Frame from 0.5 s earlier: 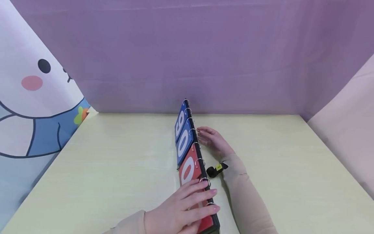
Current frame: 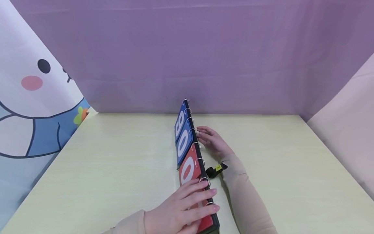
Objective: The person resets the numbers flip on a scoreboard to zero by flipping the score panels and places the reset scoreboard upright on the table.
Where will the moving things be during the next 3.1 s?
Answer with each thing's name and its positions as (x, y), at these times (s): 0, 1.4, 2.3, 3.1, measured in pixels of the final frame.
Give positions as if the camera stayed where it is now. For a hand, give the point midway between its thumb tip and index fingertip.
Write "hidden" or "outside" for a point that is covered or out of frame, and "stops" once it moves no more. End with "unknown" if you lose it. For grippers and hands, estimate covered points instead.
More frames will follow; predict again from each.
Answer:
right hand: (197, 131) (201, 128) (206, 128) unknown

